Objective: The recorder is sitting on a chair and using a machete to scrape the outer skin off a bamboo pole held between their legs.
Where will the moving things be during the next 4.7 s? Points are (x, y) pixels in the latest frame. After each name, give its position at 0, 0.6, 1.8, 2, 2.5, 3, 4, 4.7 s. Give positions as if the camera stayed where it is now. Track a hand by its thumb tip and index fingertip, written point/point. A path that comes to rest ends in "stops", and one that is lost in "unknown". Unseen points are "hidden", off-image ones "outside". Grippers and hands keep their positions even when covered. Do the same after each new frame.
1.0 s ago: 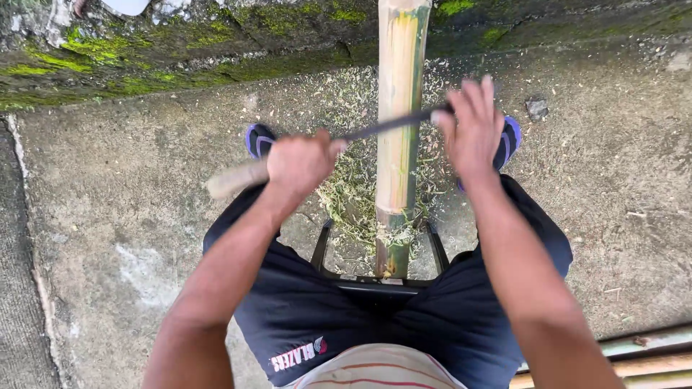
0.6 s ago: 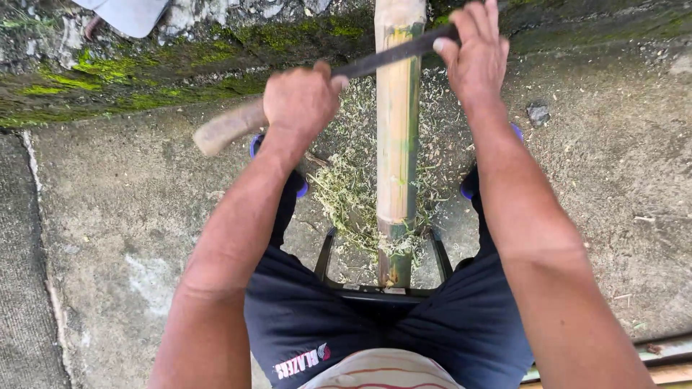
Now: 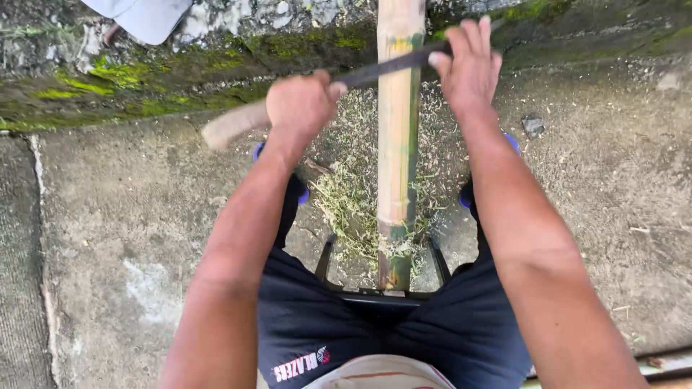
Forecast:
machete with wooden handle: (355, 79) (360, 88) (357, 223) (355, 155) (349, 239) (360, 249) (361, 179) (357, 185)
left hand: (342, 92)/(319, 98) (339, 92)/(316, 100) (347, 229)/(326, 230) (346, 170)/(326, 174) (348, 247)/(336, 243) (357, 259)/(344, 258) (354, 197)/(337, 196) (349, 204)/(331, 201)
right hand: (432, 64)/(446, 39) (428, 62)/(442, 31) (428, 202)/(441, 182) (430, 133)/(442, 111) (435, 221)/(449, 204) (444, 227)/(456, 208) (446, 162)/(457, 143) (440, 168)/(451, 150)

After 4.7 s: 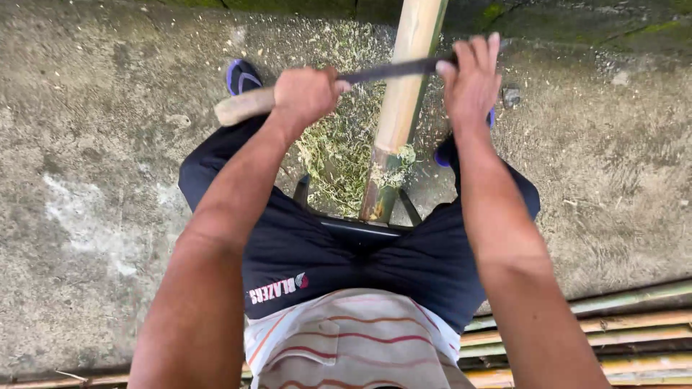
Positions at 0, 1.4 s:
machete with wooden handle: (358, 77) (358, 116)
left hand: (350, 92)/(328, 91) (339, 125)/(319, 127)
right hand: (440, 73)/(455, 54) (429, 107)/(440, 92)

